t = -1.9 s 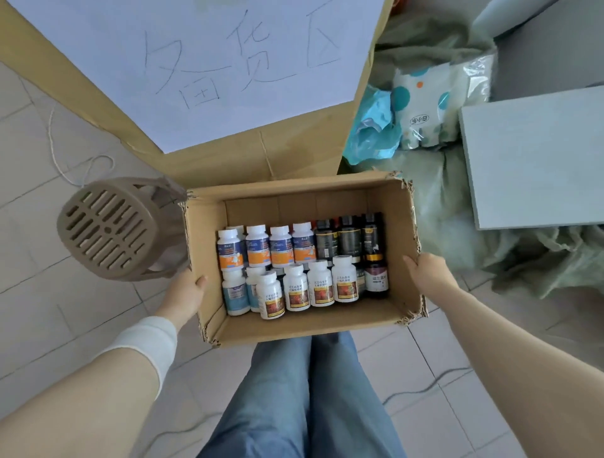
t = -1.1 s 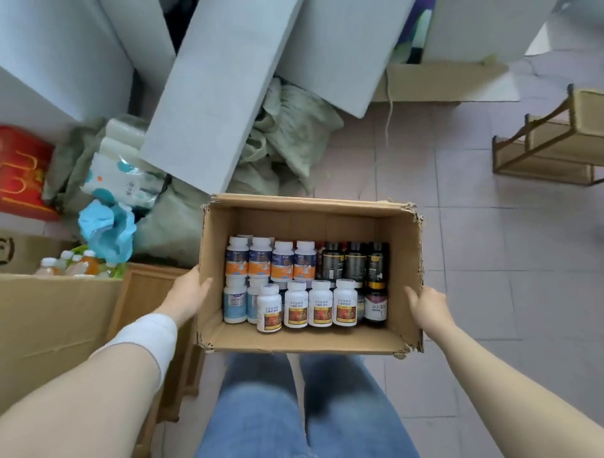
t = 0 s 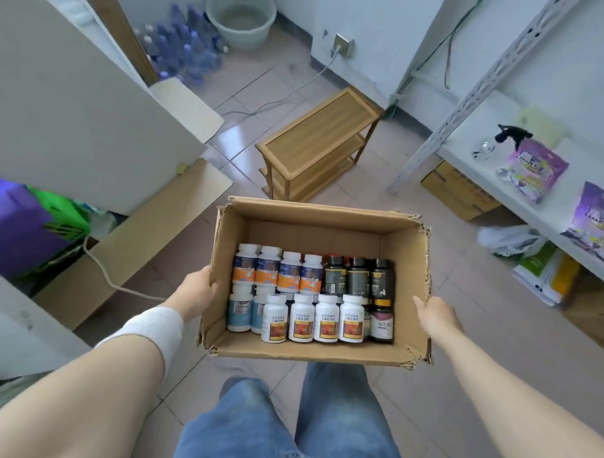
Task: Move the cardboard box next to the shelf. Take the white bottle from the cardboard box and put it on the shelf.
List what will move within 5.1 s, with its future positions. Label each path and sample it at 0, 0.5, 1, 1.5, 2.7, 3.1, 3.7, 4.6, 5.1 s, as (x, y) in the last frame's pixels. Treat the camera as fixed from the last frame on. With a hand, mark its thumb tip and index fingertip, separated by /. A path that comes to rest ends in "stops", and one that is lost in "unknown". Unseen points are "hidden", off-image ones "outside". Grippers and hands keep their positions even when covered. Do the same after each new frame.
open cardboard box: (318, 281) (358, 182) (344, 124) (331, 115) (326, 122) stops
white bottle with brown label: (327, 319) (327, 319) (327, 319) (327, 319) (347, 144) (351, 57) outside outside outside
white bottle with brown label: (351, 319) (351, 319) (351, 319) (351, 319) (362, 102) (385, 43) outside outside outside
left hand: (217, 279)/(218, 275) (284, 169)/(282, 170) (287, 118)/(284, 123) (291, 121)/(286, 128) (346, 96)/(337, 101) (351, 30)/(344, 33) outside outside outside
right hand: (418, 292)/(422, 312) (445, 174)/(456, 189) (409, 91)/(418, 104) (373, 70)/(382, 77) (360, 106)/(365, 109) (383, 46)/(384, 50) outside outside outside

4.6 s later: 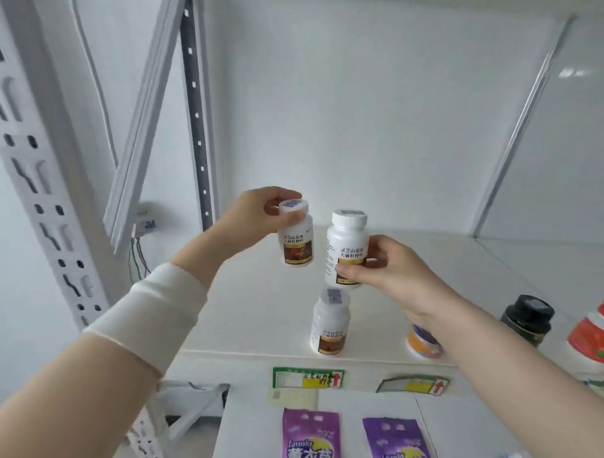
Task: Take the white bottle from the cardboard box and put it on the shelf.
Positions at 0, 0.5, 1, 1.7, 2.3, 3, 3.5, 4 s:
white bottle with brown label: (295, 233) (313, 225) (317, 218) stops
white bottle with brown label: (346, 249) (325, 235) (322, 232) stops
left hand: (302, 214)/(303, 199) (322, 211)/(322, 203) (325, 209)/(325, 200) (282, 218)/(278, 206) (156, 333)/(158, 292) outside outside outside
right hand: (333, 269)/(344, 248) (318, 250)/(330, 234) (314, 247)/(326, 231) (348, 249)/(357, 219) (232, 350)/(238, 293) outside outside outside

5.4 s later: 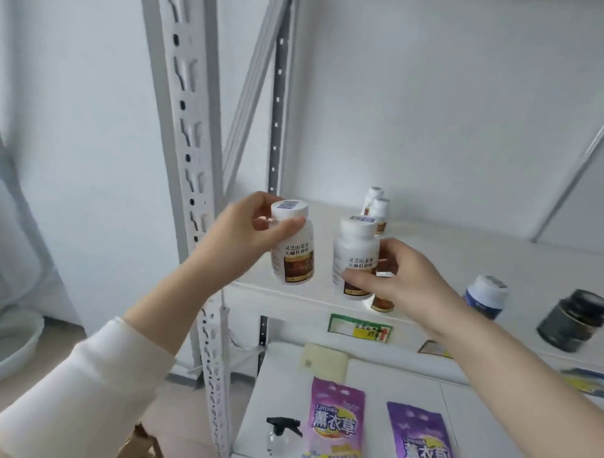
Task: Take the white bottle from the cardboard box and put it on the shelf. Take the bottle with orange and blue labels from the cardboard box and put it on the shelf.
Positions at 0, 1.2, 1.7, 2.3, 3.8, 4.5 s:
white bottle with brown label: (292, 242) (380, 229) stops
white bottle with brown label: (356, 258) (386, 252) stops
left hand: (300, 216)/(294, 209) (388, 224)/(386, 214) (354, 199)/(350, 181) (61, 347)/(59, 324) outside outside
right hand: (339, 272)/(354, 250) (373, 266)/(388, 248) (404, 216)/(418, 195) (147, 351)/(153, 309) outside outside

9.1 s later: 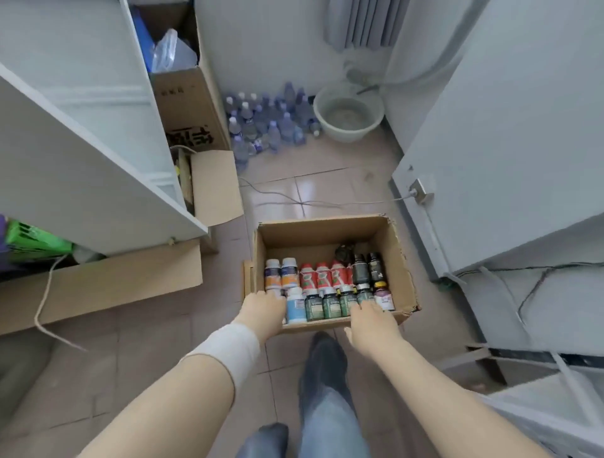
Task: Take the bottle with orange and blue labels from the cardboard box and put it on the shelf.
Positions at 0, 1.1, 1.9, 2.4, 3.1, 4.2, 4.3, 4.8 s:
bottle with orange and blue label: (273, 274) (281, 277) (329, 247) outside hidden hidden hidden hidden
bottle with orange and blue label: (290, 273) (305, 266) (376, 282) outside hidden hidden hidden hidden
left hand: (280, 311)/(281, 299) (285, 275)/(284, 263) (334, 238)/(334, 227) outside unknown
right hand: (346, 325)/(354, 308) (296, 274)/(305, 272) (365, 289)/(377, 285) outside unknown

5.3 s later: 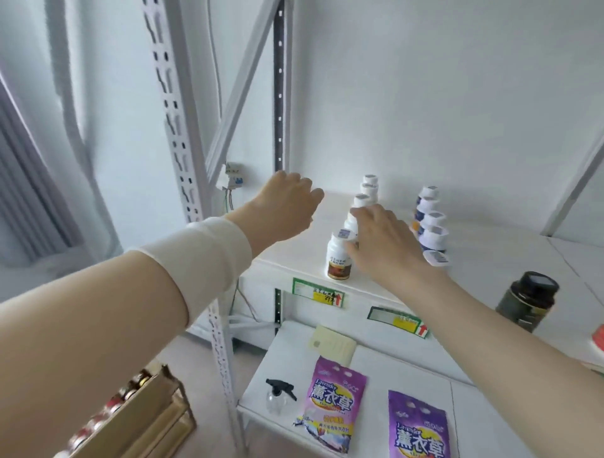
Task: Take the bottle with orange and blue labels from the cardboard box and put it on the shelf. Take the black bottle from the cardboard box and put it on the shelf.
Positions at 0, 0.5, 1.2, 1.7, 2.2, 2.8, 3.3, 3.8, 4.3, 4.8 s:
black bottle with gold label: (99, 391) (99, 391) (99, 391) (104, 392) (83, 405) (57, 380) (58, 317) (220, 213) (502, 187) (491, 212)
black bottle with gold label: hidden hidden (89, 368) (108, 386) (99, 376) (92, 350) (63, 331) (239, 268) (592, 213) (522, 228)
left hand: (315, 208)/(317, 188) (43, 355)/(47, 344) (64, 410)/(56, 416) (99, 380)/(101, 392) (82, 390)/(82, 402) (46, 373)/(53, 374) (52, 297)/(63, 299) (216, 181)/(236, 184) (540, 161)/(527, 160) (511, 202)/(496, 198)
right hand: (345, 232)/(353, 205) (125, 346)/(130, 325) (112, 386)/(118, 377) (113, 399)/(122, 386) (102, 391)/(105, 380) (99, 348)/(98, 352) (65, 332)/(85, 325) (237, 277)/(258, 253) (568, 223)/(576, 203) (506, 237)/(516, 221)

